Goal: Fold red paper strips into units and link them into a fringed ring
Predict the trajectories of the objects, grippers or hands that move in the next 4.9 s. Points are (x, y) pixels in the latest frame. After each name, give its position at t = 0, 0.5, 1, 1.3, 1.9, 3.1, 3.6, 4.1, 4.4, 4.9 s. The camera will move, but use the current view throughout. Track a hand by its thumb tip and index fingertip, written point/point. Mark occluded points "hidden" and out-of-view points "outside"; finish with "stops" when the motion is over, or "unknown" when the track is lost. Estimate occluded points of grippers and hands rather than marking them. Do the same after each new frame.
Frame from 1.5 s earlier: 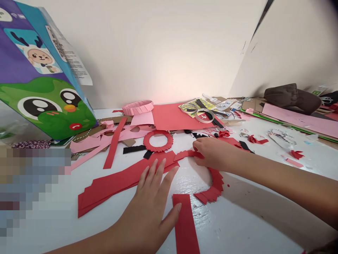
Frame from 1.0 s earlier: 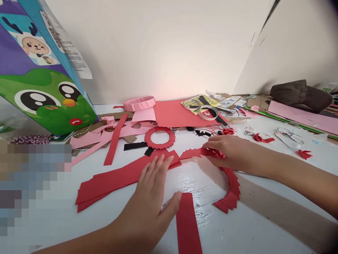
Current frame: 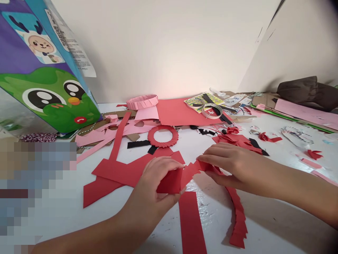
red open ring of linked paper units: (209, 168) (204, 175) (204, 178) (204, 177) (200, 178) (215, 166) (205, 147) (203, 150) (201, 154) (202, 153)
left hand: (183, 185)/(185, 169) (181, 184)/(185, 175) (171, 175)/(175, 170) (171, 177)/(175, 170) (187, 189)/(169, 158) (179, 164)/(187, 184) (166, 153)/(172, 164) (167, 154)/(173, 165) (161, 152)/(167, 155) (169, 168)/(165, 152)
right hand: (206, 169)/(198, 169) (204, 175)/(193, 175) (196, 178)/(194, 183) (196, 179)/(193, 182) (191, 177)/(187, 174) (224, 144)/(221, 155) (218, 167)/(233, 185) (216, 149)/(212, 162) (205, 159)/(208, 176) (206, 161)/(205, 173)

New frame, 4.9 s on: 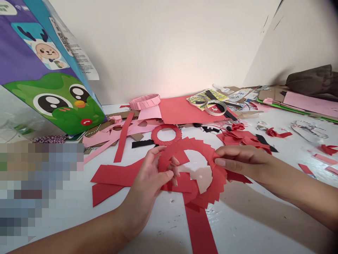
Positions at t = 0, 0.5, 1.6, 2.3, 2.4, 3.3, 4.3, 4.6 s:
red open ring of linked paper units: (206, 150) (219, 170) (231, 193) (201, 146) (197, 141) (173, 193) (219, 189) (186, 179)
small folded red paper unit: hidden hidden hidden hidden hidden (235, 170) (222, 171) (229, 166)
left hand: (174, 166)/(169, 151) (182, 169)/(184, 159) (181, 166)/(186, 165) (175, 161)/(173, 170) (175, 162)/(173, 169) (184, 169)/(179, 174) unknown
right hand: (211, 158)/(210, 170) (213, 171)/(213, 183) (211, 182)/(215, 194) (219, 161)/(216, 163) (221, 163)/(217, 164) (220, 154)/(218, 164) (225, 172)/(216, 176) (233, 159)/(219, 172)

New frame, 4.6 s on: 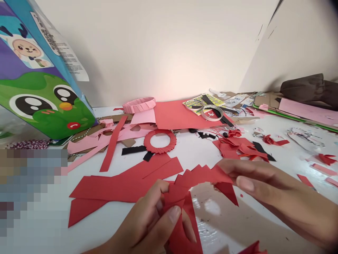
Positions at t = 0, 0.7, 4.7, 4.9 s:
red open ring of linked paper units: (177, 198) (174, 226) (161, 226) (163, 230)
small folded red paper unit: (226, 185) (234, 160) (231, 170) (231, 170)
left hand: (178, 201)/(182, 209) (192, 199)/(185, 203) unknown
right hand: (230, 179)/(215, 189) (229, 153)/(227, 157) (251, 222)/(216, 194) (236, 207)/(204, 199)

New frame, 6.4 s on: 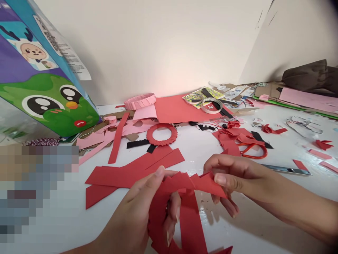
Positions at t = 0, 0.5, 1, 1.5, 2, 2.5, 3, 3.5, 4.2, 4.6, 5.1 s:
red open ring of linked paper units: (157, 215) (157, 216) (156, 216) (160, 222) (159, 227) (162, 230) (166, 226) (169, 228) (170, 229) stops
small folded red paper unit: (225, 154) (225, 154) (225, 154) (225, 162) (230, 162) (218, 159) hidden hidden hidden hidden hidden
left hand: (169, 166)/(176, 206) (159, 162)/(171, 179) (157, 160)/(168, 174) (178, 166)/(172, 183) (177, 166)/(172, 175) (181, 169)/(177, 186) (195, 190)/(186, 228) (197, 191)/(188, 232) (199, 189)/(192, 233) (201, 194)/(193, 237) (204, 196)/(194, 235)
right hand: (206, 172)/(208, 183) (213, 152)/(207, 162) (225, 150)/(225, 154) (216, 158)/(225, 163) (213, 174)/(231, 172) (218, 158)/(206, 156) (231, 192)/(231, 191) (222, 186)/(224, 182) (222, 190)/(221, 187) (218, 191)/(221, 188) (217, 193)/(221, 193)

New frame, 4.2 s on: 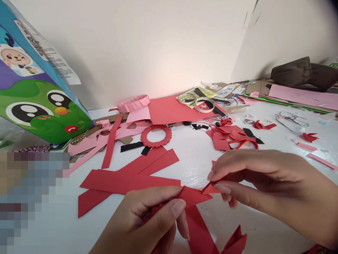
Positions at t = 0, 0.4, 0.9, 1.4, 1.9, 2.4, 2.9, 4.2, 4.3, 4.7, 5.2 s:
red open ring of linked paper units: (161, 233) (162, 232) (164, 232) (166, 236) (152, 238) (148, 244) (145, 249) (146, 247) (146, 248) (146, 247) (153, 245)
small folded red paper unit: (211, 189) (210, 189) (209, 191) (207, 194) (207, 187) (201, 188) (198, 193) (196, 192) (196, 192) (195, 188) (197, 182)
left hand: (190, 190)/(184, 234) (192, 195)/(185, 238) (194, 196)/(186, 237) (194, 198)/(193, 244) (176, 177)/(181, 229) (173, 177)/(173, 221) (173, 177)/(176, 215) (169, 179)/(178, 194) (167, 177)/(178, 196) (160, 173)/(175, 183) (159, 162)/(174, 174)
right hand: (210, 189)/(209, 187) (207, 191)/(209, 188) (207, 192)/(210, 192) (207, 197)/(210, 200) (201, 178)/(204, 184) (198, 182)/(200, 189) (194, 186)/(191, 190) (192, 200)/(176, 188) (191, 200)/(176, 188) (190, 196)/(177, 174) (184, 190)/(187, 193)

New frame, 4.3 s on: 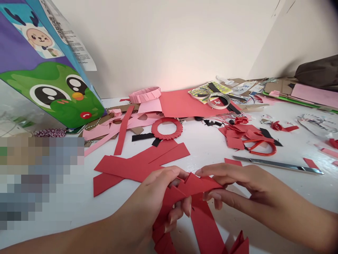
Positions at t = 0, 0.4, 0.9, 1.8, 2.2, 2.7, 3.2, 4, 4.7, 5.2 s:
red open ring of linked paper units: (160, 229) (159, 228) (168, 227) (182, 125) (183, 128) (183, 135) (185, 127) (188, 123) stops
small folded red paper unit: (211, 184) (210, 180) (215, 174) hidden hidden hidden hidden hidden hidden hidden
left hand: (180, 167)/(191, 186) (172, 163)/(187, 174) (174, 152)/(187, 165) (168, 147)/(162, 144) (167, 145)/(165, 144) (167, 146)/(164, 141) (173, 149)/(167, 146) (175, 150)/(171, 151) (175, 151)/(173, 161) (174, 152)/(171, 163)
right hand: (206, 191)/(190, 178) (205, 187)/(191, 165) (201, 180)/(202, 184) (237, 120)/(224, 132) (229, 135)/(230, 144) (222, 147)/(223, 154) (225, 144)/(224, 149) (218, 152)/(217, 154) (213, 153)/(218, 158) (211, 153)/(215, 158)

